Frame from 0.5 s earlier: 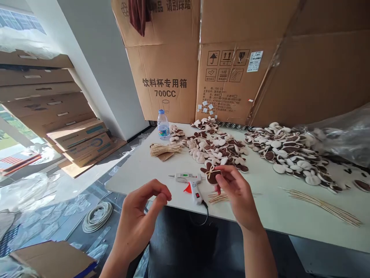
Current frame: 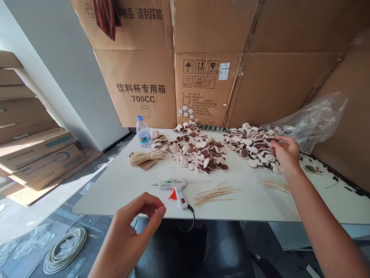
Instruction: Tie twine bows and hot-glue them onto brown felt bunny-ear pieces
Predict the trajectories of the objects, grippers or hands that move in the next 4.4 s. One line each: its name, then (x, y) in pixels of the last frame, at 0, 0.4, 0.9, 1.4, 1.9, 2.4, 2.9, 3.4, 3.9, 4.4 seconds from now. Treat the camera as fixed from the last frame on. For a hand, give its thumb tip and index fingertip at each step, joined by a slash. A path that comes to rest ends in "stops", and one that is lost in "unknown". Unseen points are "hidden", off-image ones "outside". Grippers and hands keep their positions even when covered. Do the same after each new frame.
short strand of beige twine: hidden hidden hidden hidden hidden (222, 185) (226, 187) (245, 175) (225, 196) (194, 231)
left hand: (168, 206)/(163, 211) (168, 201)/(163, 212) (165, 203)/(161, 205) (168, 212)/(163, 236) (176, 216)/(170, 233) (177, 217)/(170, 234) (179, 219)/(173, 236) (178, 219)/(175, 234) (177, 216)/(180, 199) (197, 232)/(200, 222)

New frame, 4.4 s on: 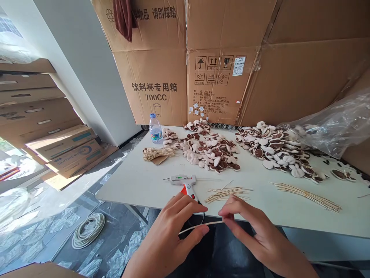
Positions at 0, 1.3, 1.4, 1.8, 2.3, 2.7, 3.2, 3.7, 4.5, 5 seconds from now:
short strand of beige twine: (203, 225) (209, 209) (209, 206) (204, 220) (198, 219) (195, 214) (200, 215) (205, 210) (204, 212) (207, 213)
left hand: (206, 226)/(209, 217) (193, 209)/(188, 225) (189, 204)/(186, 220) (188, 203)/(192, 208) (180, 198)/(183, 199) (176, 195)/(178, 193) (186, 199)/(188, 204) (188, 203)/(191, 207) (182, 202)/(190, 207) (188, 217)/(195, 228)
right hand: (227, 221)/(222, 222) (230, 207)/(230, 214) (233, 206)/(232, 211) (222, 213)/(216, 210) (216, 219)/(213, 225) (215, 220)/(210, 225) (218, 214)/(215, 221) (227, 216)/(221, 220) (233, 215)/(226, 218) (235, 212)/(229, 214)

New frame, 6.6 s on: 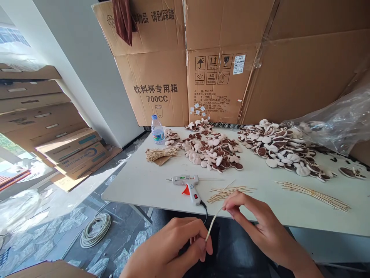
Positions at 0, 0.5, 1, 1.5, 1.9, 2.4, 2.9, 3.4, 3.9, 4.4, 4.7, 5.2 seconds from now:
short strand of beige twine: (213, 220) (206, 218) (211, 222) (214, 227) (204, 220) (203, 211) (210, 214) (215, 216) (213, 202) (219, 202) (215, 199) (212, 198)
left hand: (205, 239)/(207, 259) (199, 227)/(210, 227) (205, 237)/(209, 249) (220, 258)/(210, 277) (206, 231)/(210, 243) (193, 210)/(199, 210) (205, 218)/(210, 227) (207, 219)/(216, 223) (202, 214)/(212, 209) (207, 218)/(210, 227) (201, 213)/(204, 224) (197, 210)/(200, 219)
right hand: (229, 209)/(228, 215) (216, 233)/(211, 244) (218, 224)/(212, 237) (222, 214)/(215, 219) (211, 246)/(200, 252) (218, 226)/(205, 231) (217, 209)/(215, 210) (222, 210)/(217, 217) (224, 197)/(220, 199) (233, 189)/(227, 189) (229, 192)/(221, 188) (228, 192)/(222, 189)

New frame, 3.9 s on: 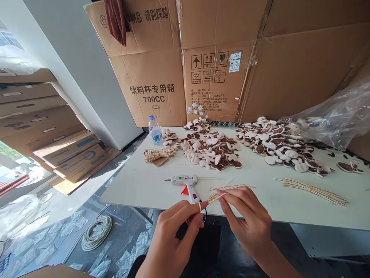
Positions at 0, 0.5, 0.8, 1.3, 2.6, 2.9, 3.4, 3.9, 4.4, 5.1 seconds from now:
short strand of beige twine: (210, 202) (217, 201) (213, 199) (210, 197) (197, 210) (201, 198) (211, 212) (212, 212) (215, 209) (218, 214)
left hand: (200, 214)/(209, 208) (205, 218)/(209, 227) (199, 213)/(202, 224) (195, 210)/(199, 219) (190, 204)/(196, 202) (189, 201)/(194, 201) (204, 212)/(211, 208) (205, 217)/(213, 216) (215, 222)/(219, 218) (209, 221)/(221, 215)
right hand: (222, 196)/(218, 198) (231, 188)/(225, 188) (227, 191)/(219, 187) (226, 191)/(220, 189) (201, 231)/(199, 238) (212, 202)/(204, 199) (211, 208)/(213, 219) (212, 206)/(214, 219) (212, 207)/(217, 219) (216, 212)/(221, 228)

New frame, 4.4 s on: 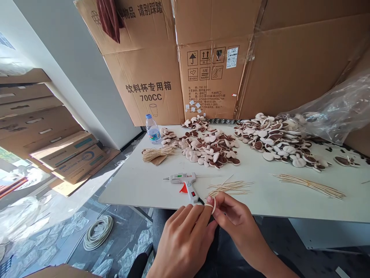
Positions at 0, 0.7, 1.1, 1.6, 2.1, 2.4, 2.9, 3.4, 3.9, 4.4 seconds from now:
short strand of beige twine: (213, 207) (216, 212) (215, 209) (212, 209) (212, 208) (215, 205) (212, 204) (215, 199) (223, 206) (193, 209)
left hand: (213, 220)/(217, 216) (207, 219)/(218, 213) (207, 218)/(223, 208) (208, 214)/(219, 218) (210, 213)/(218, 216) (210, 214)/(220, 211) (205, 211)/(212, 215) (200, 205)/(203, 224) (220, 222)/(209, 251) (190, 210)/(197, 211)
right hand: (210, 205)/(215, 217) (213, 210)/(218, 226) (214, 209)/(220, 225) (213, 209)/(219, 225) (215, 209)/(221, 222) (220, 203)/(223, 214) (218, 205)/(215, 208) (230, 193)/(223, 193) (236, 188)/(229, 188) (205, 219)/(202, 229)

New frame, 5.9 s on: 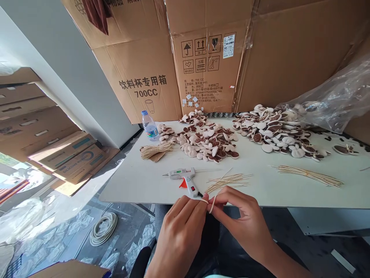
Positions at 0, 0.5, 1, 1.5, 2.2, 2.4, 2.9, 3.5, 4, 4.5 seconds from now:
short strand of beige twine: (208, 203) (202, 194) (206, 182) (215, 189) (208, 212) (200, 207) (198, 195) (207, 204) (212, 205) (217, 204)
left hand: (204, 209)/(212, 216) (196, 210)/(203, 217) (195, 200)/(197, 229) (207, 206)/(212, 207) (215, 223)/(225, 226) (194, 202)/(204, 208) (187, 197)/(195, 198) (201, 208)/(210, 205) (205, 214)/(213, 214) (212, 217)/(220, 204)
right hand: (210, 204)/(211, 213) (218, 186)/(216, 193) (222, 188)/(217, 188) (226, 186)/(221, 187) (210, 202)/(210, 214) (207, 240)/(208, 248) (211, 205)/(210, 216) (206, 202)/(209, 212) (211, 204)/(215, 213) (215, 206)/(223, 215)

